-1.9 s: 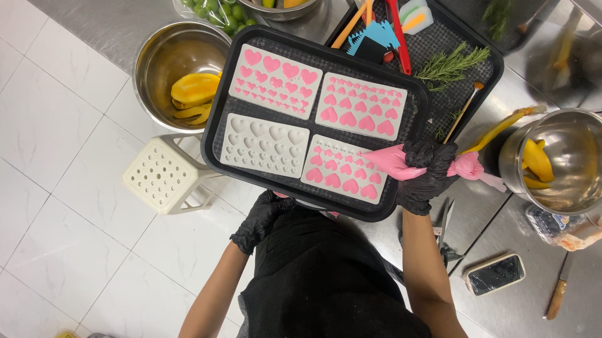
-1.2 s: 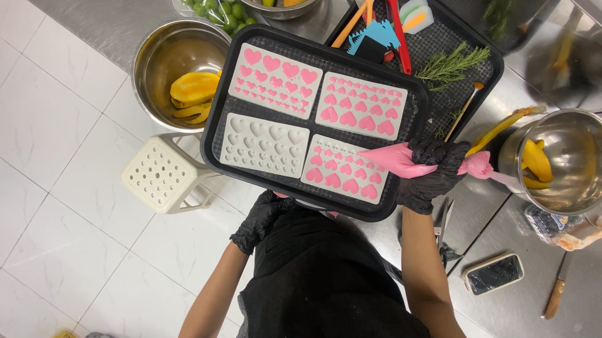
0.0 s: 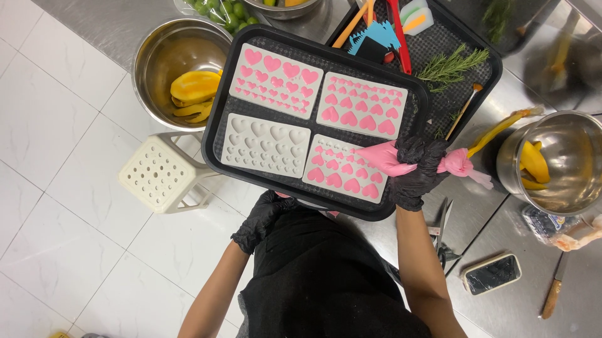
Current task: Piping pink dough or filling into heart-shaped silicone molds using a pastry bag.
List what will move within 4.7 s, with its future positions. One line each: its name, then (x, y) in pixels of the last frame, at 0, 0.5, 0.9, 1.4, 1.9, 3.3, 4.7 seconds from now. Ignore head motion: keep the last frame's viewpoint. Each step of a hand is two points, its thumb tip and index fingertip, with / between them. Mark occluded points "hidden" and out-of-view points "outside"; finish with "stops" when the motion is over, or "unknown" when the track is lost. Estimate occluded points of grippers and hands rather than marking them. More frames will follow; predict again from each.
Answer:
pink piping bag: (398, 159) (400, 156) (388, 155) (387, 156) (392, 156) (380, 152) (371, 147)
right hand: (433, 145)/(425, 156) (440, 147)/(438, 144) (425, 138)/(409, 149) (422, 142)/(411, 152) (434, 140)/(424, 146) (409, 136)/(404, 146) (402, 129)/(394, 143)

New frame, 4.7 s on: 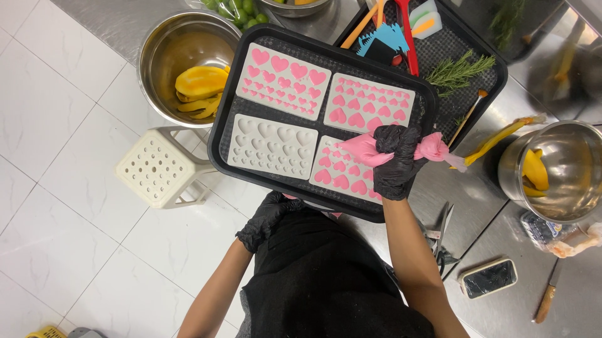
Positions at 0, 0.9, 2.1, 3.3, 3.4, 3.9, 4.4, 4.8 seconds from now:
pink piping bag: (375, 149) (367, 146) (373, 147) (337, 164) (339, 165) (324, 167) (310, 181) (306, 180)
black tray with heart molds: (322, 123) (322, 123) (324, 125) (328, 132) (332, 133) (340, 134) (338, 133) (336, 129)
left hand: (296, 204)/(299, 198) (297, 206)/(298, 201) (300, 206)/(300, 204) (252, 198)/(269, 195) (253, 194)/(270, 191) (254, 190)/(275, 201) (263, 197)/(275, 196) (264, 198)/(271, 192)
right hand: (407, 132)/(398, 146) (402, 127)/(392, 139) (413, 127)/(402, 138) (378, 123)/(367, 146) (379, 126)/(368, 149) (366, 132)/(349, 155) (334, 159)/(329, 179) (326, 162)/(324, 179)

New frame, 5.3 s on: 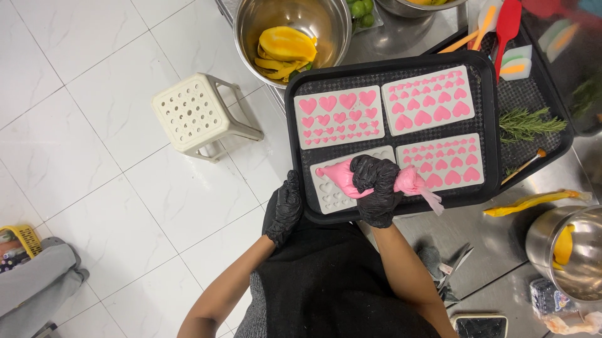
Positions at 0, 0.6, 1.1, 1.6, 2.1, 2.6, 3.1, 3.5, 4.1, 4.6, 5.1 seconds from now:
pink piping bag: (357, 177) (359, 181) (362, 184) (363, 184) (363, 177) (363, 176) (364, 179) (366, 184) (391, 170) (382, 177) (378, 175)
right hand: (383, 171)/(375, 184) (387, 170)/(378, 189) (392, 175)/(382, 190) (394, 175)/(385, 190) (393, 168)/(383, 183) (390, 167)/(380, 184) (392, 172)/(381, 186) (394, 177)/(384, 189) (448, 155)/(424, 173) (418, 169)/(403, 184) (410, 168)/(397, 182)

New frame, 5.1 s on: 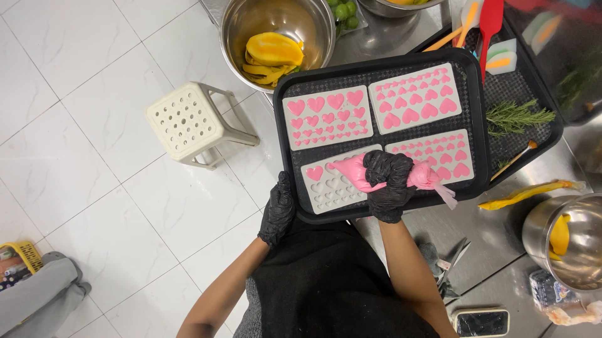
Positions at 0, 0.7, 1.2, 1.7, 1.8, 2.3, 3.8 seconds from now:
right hand: (399, 163)/(387, 178) (401, 166)/(387, 180) (404, 170)/(392, 185) (409, 169)/(396, 185) (411, 167)/(398, 184) (408, 168)/(394, 185) (408, 174)/(391, 189)

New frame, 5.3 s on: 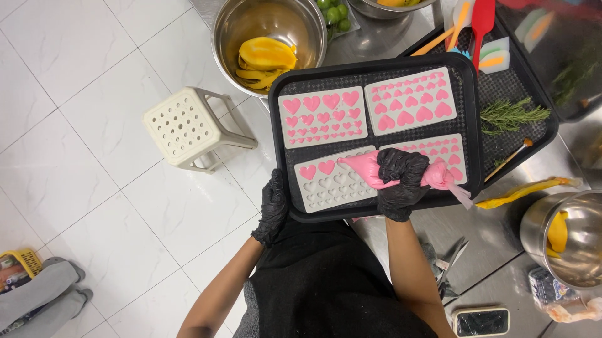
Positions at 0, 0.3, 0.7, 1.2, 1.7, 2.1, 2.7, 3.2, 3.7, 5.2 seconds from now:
pink piping bag: (381, 169) (379, 170) (382, 175) (381, 173) (387, 174) (386, 168) (385, 173) (387, 168) (386, 177) (407, 167)
right hand: (419, 161)/(401, 176) (419, 161)/(399, 177) (420, 168)/(405, 180) (421, 164)/(404, 179) (425, 167)/(409, 180) (423, 161)/(403, 175) (421, 167)/(403, 181) (424, 160)/(402, 176) (420, 171)/(404, 184) (463, 162)/(440, 175)

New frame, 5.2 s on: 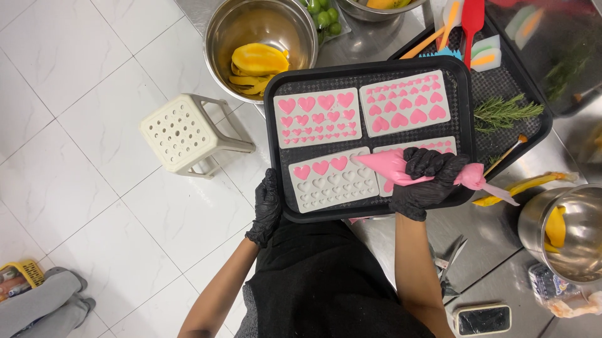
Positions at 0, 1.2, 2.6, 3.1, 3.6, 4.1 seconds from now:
right hand: (458, 159)/(436, 173) (432, 163)/(414, 173) (438, 168)/(419, 179) (433, 158)/(419, 168) (433, 169)/(418, 178) (431, 165)/(419, 173)

